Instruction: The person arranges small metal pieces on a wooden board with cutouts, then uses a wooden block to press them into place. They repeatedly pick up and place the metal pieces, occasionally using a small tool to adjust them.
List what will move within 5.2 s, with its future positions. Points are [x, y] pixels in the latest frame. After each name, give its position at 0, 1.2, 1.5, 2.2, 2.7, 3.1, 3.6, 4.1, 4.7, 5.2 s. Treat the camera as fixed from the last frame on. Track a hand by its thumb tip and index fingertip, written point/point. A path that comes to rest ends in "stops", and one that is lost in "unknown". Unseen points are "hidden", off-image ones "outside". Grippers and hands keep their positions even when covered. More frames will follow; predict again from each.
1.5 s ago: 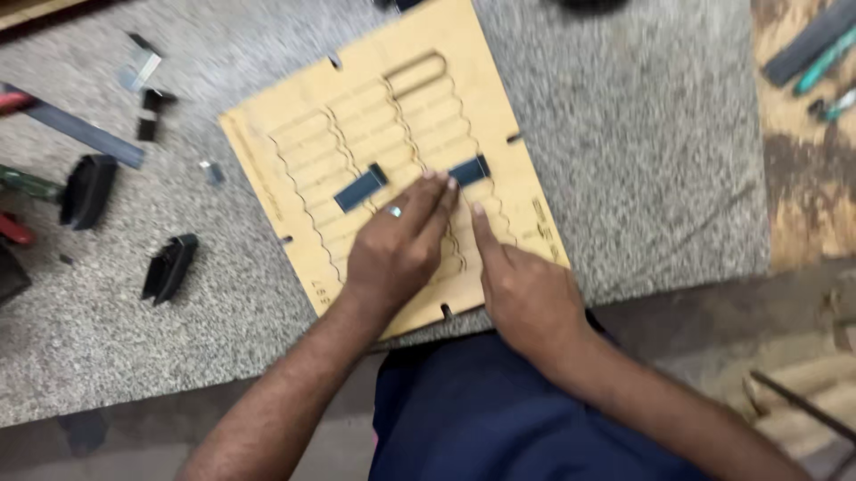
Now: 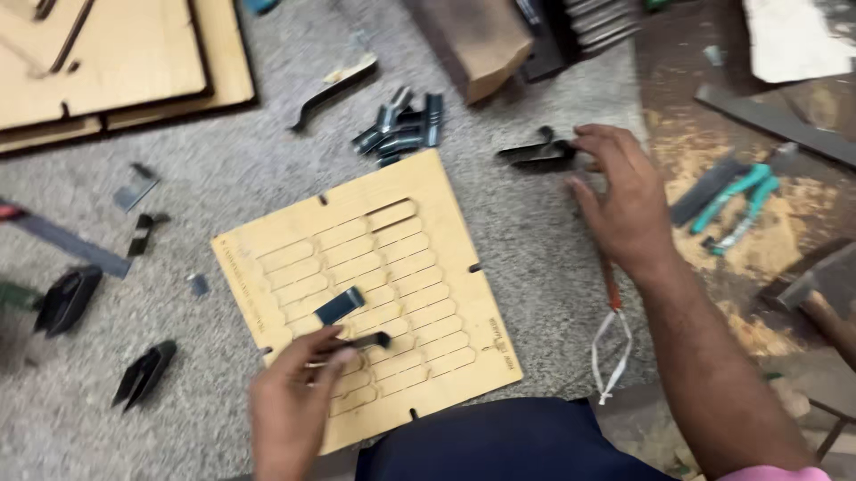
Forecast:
flat file with red handle and white loop: [606, 271] [606, 271] [606, 271] [606, 271] [606, 271] [606, 271] [606, 271] [606, 271] [606, 271] [595, 244]
blue steel strip with bent end: [362, 342] hidden hidden hidden hidden [331, 323] stops
blue steel strip with bent end: hidden hidden hidden [543, 150] [435, 316] [410, 293] stops
stack of bent blue steel strips: [538, 154] [536, 159] [533, 151] [532, 165] [524, 173] stops
left hand: [350, 349]/[342, 333] [324, 331]/[312, 323] [351, 330]/[336, 318] [389, 329]/[381, 311] [410, 333]/[413, 311] [399, 309]/[400, 296] [398, 303]/[398, 292] [393, 311]/[395, 291] [398, 311]/[400, 298] [397, 316]/[401, 299]
right hand: [567, 182]/[574, 140] [543, 167]/[549, 154] [556, 147]/[562, 143] [552, 159]/[563, 133] [468, 293]/[462, 275] [479, 275]/[467, 260] [435, 293]/[424, 267] [436, 291]/[427, 267] [510, 262]/[505, 241] [602, 259]/[615, 255]

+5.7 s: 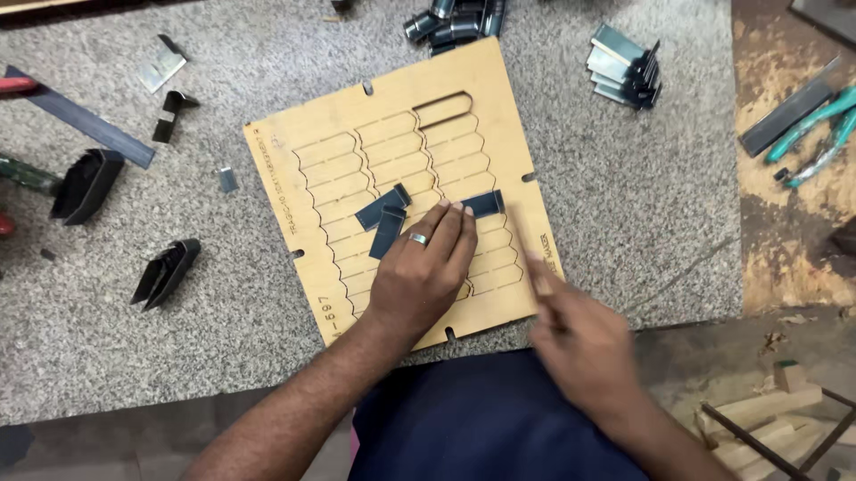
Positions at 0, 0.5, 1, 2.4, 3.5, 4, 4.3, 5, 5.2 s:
flat file with red handle and white loop: [528, 262] [491, 250] [481, 235] [647, 212] [663, 206] stops
blue steel strip with bent end: [381, 206] [381, 206] [381, 206] [381, 206] hidden [406, 185] [379, 185] stops
blue steel strip with bent end: [387, 231] [387, 231] [387, 231] [387, 231] [388, 206] [403, 184] [373, 186] stops
blue steel strip with bent end: [479, 204] [476, 203] [474, 194] [481, 209] [387, 202] [400, 183] [366, 183] stops
blue steel strip with bent end: [621, 47] [621, 47] [621, 47] [621, 47] [621, 47] [640, 53] [534, 156] [468, 202] [466, 202]
left hand: [456, 232]/[463, 210] [455, 230]/[461, 206] [455, 225]/[460, 204] [464, 233]/[463, 222] [387, 234]/[371, 202] [400, 223]/[381, 191] [442, 247]/[427, 211] [441, 225]/[445, 206] [442, 223]/[445, 205]
right hand: [541, 307]/[543, 261] [495, 288]/[494, 243] [492, 286]/[485, 236] [647, 232]/[655, 193] [404, 224]/[406, 188] [649, 84]/[673, 43] [567, 166]/[567, 143] [498, 206]/[482, 182] [501, 202]/[476, 180]

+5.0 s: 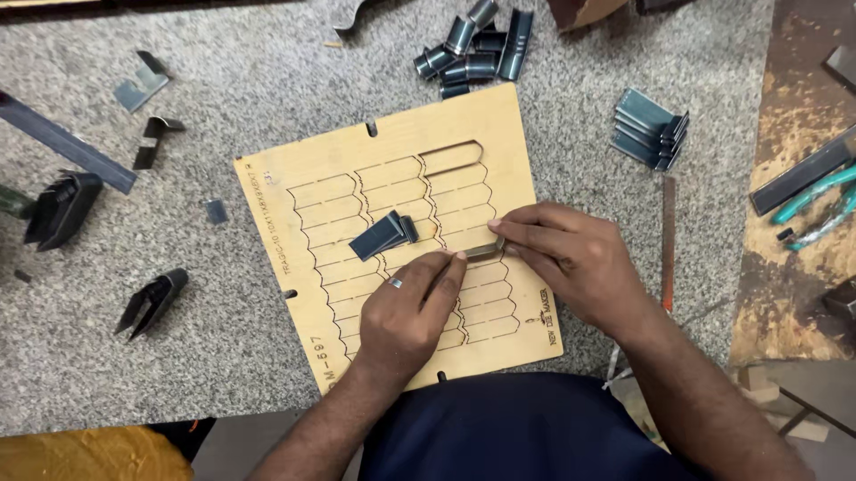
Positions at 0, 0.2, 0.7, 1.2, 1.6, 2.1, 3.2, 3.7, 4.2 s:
flat file with red handle and white loop: [669, 243] [669, 243] [669, 243] [669, 243] [674, 226] [514, 302] [477, 253] [479, 260] [475, 273]
left hand: [450, 270]/[456, 251] [451, 267]/[455, 250] [453, 267]/[457, 253] [453, 275]/[460, 257] [453, 285]/[464, 260] stops
right hand: [510, 249]/[494, 224] [513, 245]/[488, 223] [504, 244]/[491, 224] [542, 252]/[530, 237] [671, 249]/[692, 247] [525, 339]/[533, 297] [487, 326]/[484, 274] [486, 327]/[486, 278] [488, 341]/[485, 287]

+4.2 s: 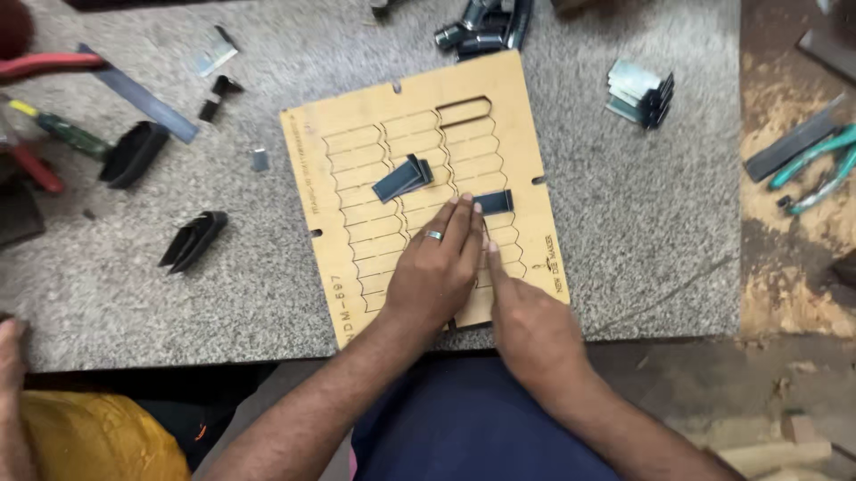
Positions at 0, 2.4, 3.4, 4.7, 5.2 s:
flat file with red handle and white loop: [487, 240] [673, 200] stops
blue steel strip with bent end: [490, 203] [399, 206] stops
U-shaped steel strip: [197, 242] [147, 246] [412, 152] stops
left hand: [469, 238]/[472, 203] [162, 269]/[146, 257] [370, 174]/[371, 154] [376, 175]/[370, 158] [374, 180]/[374, 161]
right hand: [498, 297]/[495, 245] [672, 188]/[710, 139] [685, 181]/[725, 141] [439, 171]/[439, 119] [441, 172]/[449, 121]

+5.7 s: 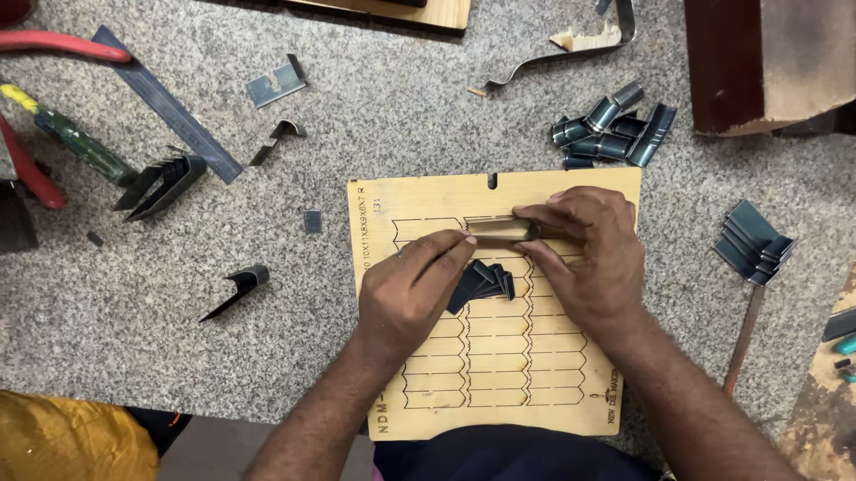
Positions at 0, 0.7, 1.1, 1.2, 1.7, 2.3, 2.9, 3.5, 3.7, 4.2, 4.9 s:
blue steel strip with bent end: [492, 286] [492, 286] [492, 286] [492, 286] [492, 286] [492, 286] [492, 286] [500, 278] [499, 287] [516, 297] [510, 302]
blue steel strip with bent end: [484, 282] [484, 282] [484, 282] [484, 282] [484, 282] [484, 282] [484, 282] [492, 276] [493, 285] [511, 294] [505, 300]
blue steel strip with bent end: [477, 279] [477, 279] [477, 279] [477, 279] [477, 279] [477, 279] [477, 279] [487, 275] [490, 284] [508, 293] [502, 300]
blue steel strip with bent end: [467, 286] [467, 286] [467, 286] [467, 286] [467, 286] [467, 286] [467, 286] [479, 277] [487, 285] [504, 294] [497, 300]
blue steel strip with bent end: hidden hidden hidden hidden hidden hidden hidden hidden hidden [807, 249] [592, 364]
U-shaped steel strip: [500, 231] [503, 229] [511, 230] [518, 231] [407, 267] [277, 310] [283, 318] stops
left hand: [458, 256]/[466, 237] [452, 243]/[456, 230] [480, 255]/[482, 240] [494, 252]/[491, 235] [322, 319]/[323, 309] [256, 331]/[250, 328] [440, 333]/[420, 303] [463, 301]/[456, 274] [465, 307]/[464, 278] [490, 329]/[494, 303] [560, 381]/[584, 371]
right hand: [521, 241]/[555, 201] [524, 242]/[556, 201] [538, 238]/[568, 200] [543, 234]/[574, 196] [645, 285]/[712, 251] [654, 335]/[697, 315] [672, 353]/[717, 323] [666, 337]/[682, 316] [791, 288]/[844, 266] [818, 261]/[852, 237] [611, 353]/[600, 319]

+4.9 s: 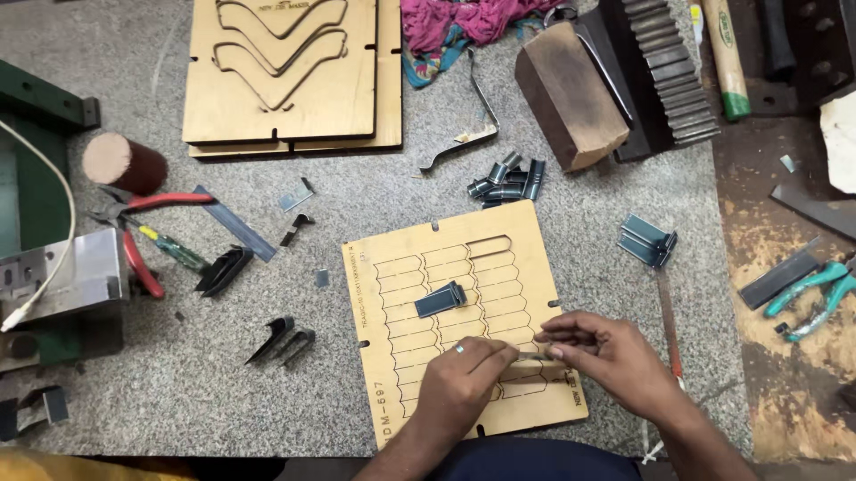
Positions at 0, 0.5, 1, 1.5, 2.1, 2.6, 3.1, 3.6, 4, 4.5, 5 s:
flat file with red handle and white loop: [667, 323] [667, 323] [670, 321] [674, 322] [686, 329] [575, 343] [525, 331] [516, 316] [499, 297] stops
blue steel strip with bent end: [534, 354] [499, 303] [497, 268] [499, 266] [500, 271] stops
left hand: [500, 363]/[511, 347] [478, 318]/[482, 307] [475, 281]/[484, 273] [468, 279]/[481, 270] [474, 287]/[482, 274] [480, 296]/[487, 280] stops
right hand: [556, 349]/[547, 328] [610, 346]/[604, 326] [686, 334]/[684, 320] [676, 363]/[694, 348] [694, 351]/[707, 347] [581, 376]/[581, 339] [526, 367]/[528, 320] [514, 344]/[514, 298] [504, 347]/[507, 298] stops

